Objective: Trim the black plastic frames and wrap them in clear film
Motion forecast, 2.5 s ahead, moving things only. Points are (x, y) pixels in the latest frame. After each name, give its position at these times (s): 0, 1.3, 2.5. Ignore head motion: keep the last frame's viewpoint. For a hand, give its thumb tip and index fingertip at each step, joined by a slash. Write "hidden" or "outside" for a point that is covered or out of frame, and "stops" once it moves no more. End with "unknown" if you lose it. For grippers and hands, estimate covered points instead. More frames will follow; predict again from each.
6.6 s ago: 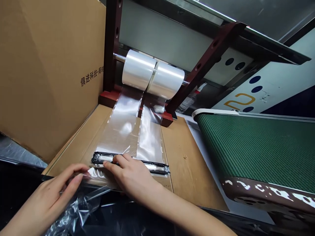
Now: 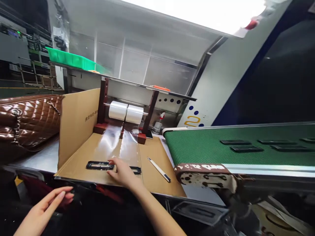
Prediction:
black plastic frame: (100, 166) (102, 161) (106, 162)
left hand: (65, 186)/(70, 184) (94, 162)/(96, 153) (103, 163)/(106, 158)
right hand: (109, 173)/(108, 162) (109, 165)/(107, 156) (131, 173)/(130, 159)

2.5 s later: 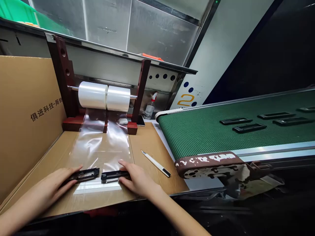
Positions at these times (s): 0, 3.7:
black plastic frame: (249, 128) (167, 130)
right hand: (121, 180)/(118, 162) (179, 134)/(178, 124)

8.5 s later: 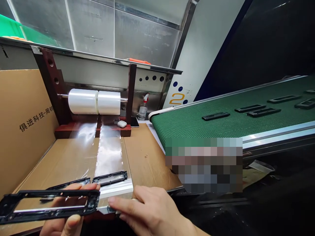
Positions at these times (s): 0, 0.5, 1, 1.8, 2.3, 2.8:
white utility knife: (112, 210) (113, 208) (148, 163) (159, 172) stops
black plastic frame: hidden hidden (91, 182) (121, 199) (117, 183) (120, 155)
right hand: (122, 217)/(111, 201) (124, 214)/(113, 199) (144, 165)/(140, 158) (135, 223)/(134, 191) (129, 202)/(126, 200) (129, 164)/(127, 156)

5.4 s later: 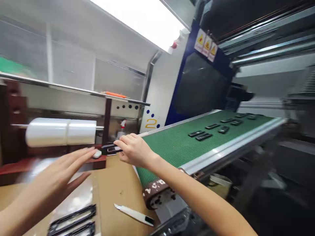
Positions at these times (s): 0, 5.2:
white utility knife: (134, 214) (126, 210)
black plastic frame: (112, 149) outside
right hand: (122, 150)/(118, 143) (127, 214)/(120, 204)

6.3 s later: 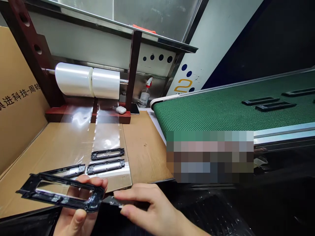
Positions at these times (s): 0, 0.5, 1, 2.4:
white utility knife: (117, 203) (147, 154) (158, 153) (158, 153)
black plastic frame: hidden (75, 172) (77, 187) (68, 159)
right hand: (122, 211)/(113, 195) (147, 155)/(141, 146) (95, 176)/(90, 164) (78, 162)/(76, 153)

